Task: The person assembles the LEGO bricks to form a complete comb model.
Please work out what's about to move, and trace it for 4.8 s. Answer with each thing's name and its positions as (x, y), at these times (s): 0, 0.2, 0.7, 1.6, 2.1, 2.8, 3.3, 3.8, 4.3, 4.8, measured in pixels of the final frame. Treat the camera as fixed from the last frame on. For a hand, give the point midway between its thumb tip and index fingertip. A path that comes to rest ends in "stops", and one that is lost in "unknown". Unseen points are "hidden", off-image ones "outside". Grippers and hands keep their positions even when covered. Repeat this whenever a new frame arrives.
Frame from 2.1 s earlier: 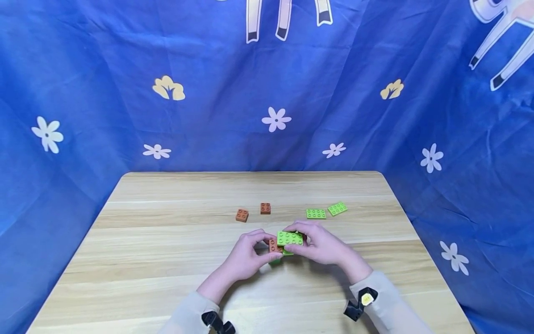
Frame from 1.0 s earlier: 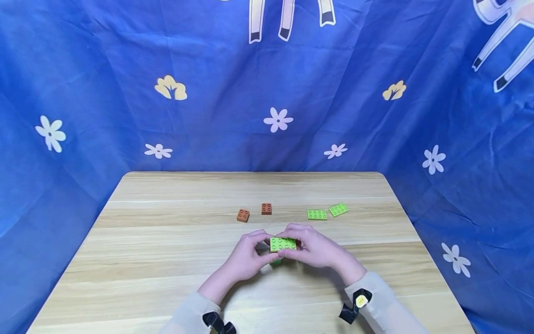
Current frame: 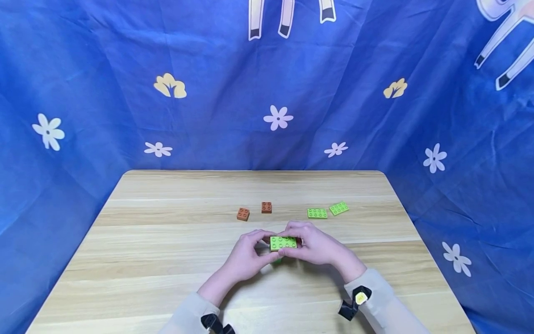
left hand: (267, 247) (265, 245) (265, 245) (265, 247) (265, 247) (266, 247) (265, 247) (264, 245) (250, 229) (229, 209)

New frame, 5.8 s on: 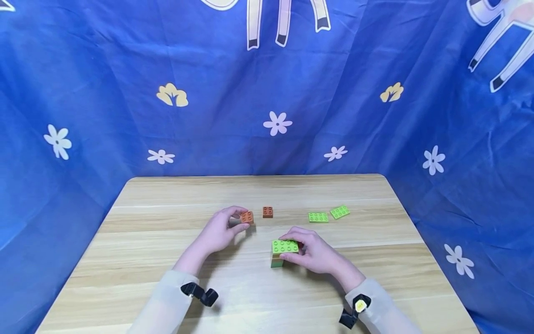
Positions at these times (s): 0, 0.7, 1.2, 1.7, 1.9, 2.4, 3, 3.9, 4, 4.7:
brown square LEGO brick: (247, 218) (270, 232) (278, 242) stops
left hand: (233, 218) (257, 234) (266, 244) (265, 246) (266, 247) (265, 247) (267, 249) (270, 247) stops

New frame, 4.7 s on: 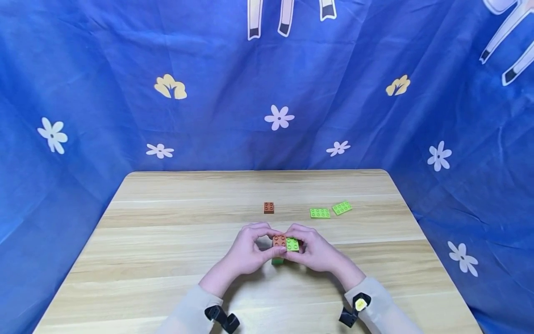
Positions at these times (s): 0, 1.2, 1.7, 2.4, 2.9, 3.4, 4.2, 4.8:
lime green LEGO plate: (320, 212) (320, 212) (320, 212) (321, 213) (321, 214) (321, 212) (315, 215) (305, 219)
right hand: (265, 250) (289, 228) (298, 218) (303, 214) (303, 215) (302, 213) (296, 216) (287, 218)

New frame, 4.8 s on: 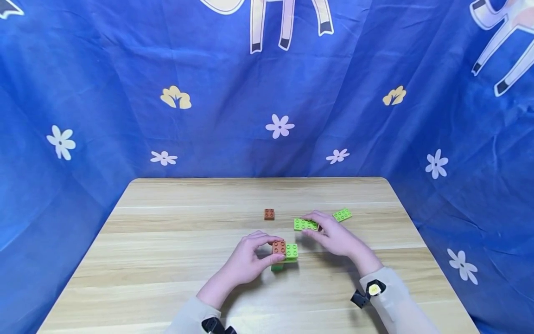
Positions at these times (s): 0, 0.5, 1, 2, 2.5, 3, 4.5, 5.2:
lime green LEGO plate: (305, 225) (300, 229) (294, 234) (287, 243) stops
right hand: (288, 225) (282, 229) (276, 235) (268, 249) stops

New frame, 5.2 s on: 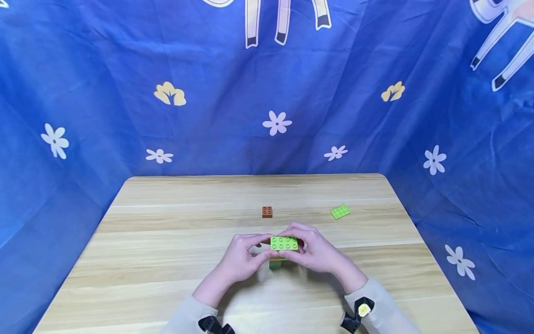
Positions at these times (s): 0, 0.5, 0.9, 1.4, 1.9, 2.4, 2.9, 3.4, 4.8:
brown square LEGO brick: (267, 212) (267, 212) (267, 212) (267, 212) (267, 212) (267, 212) (266, 211) (264, 208) (279, 240)
left hand: (263, 247) (264, 246) (264, 246) (263, 246) (247, 214) (249, 208) (253, 209) (253, 209) (268, 241)

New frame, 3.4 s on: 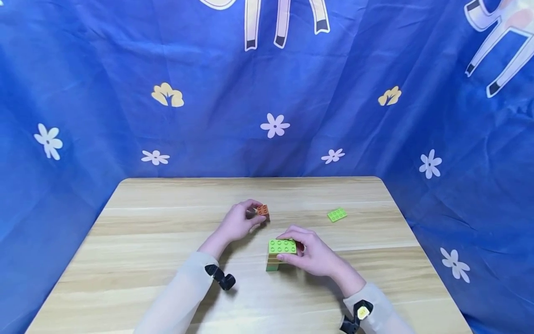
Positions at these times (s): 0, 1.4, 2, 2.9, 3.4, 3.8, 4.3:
brown square LEGO brick: (262, 211) (278, 244) stops
left hand: (250, 212) (266, 245) stops

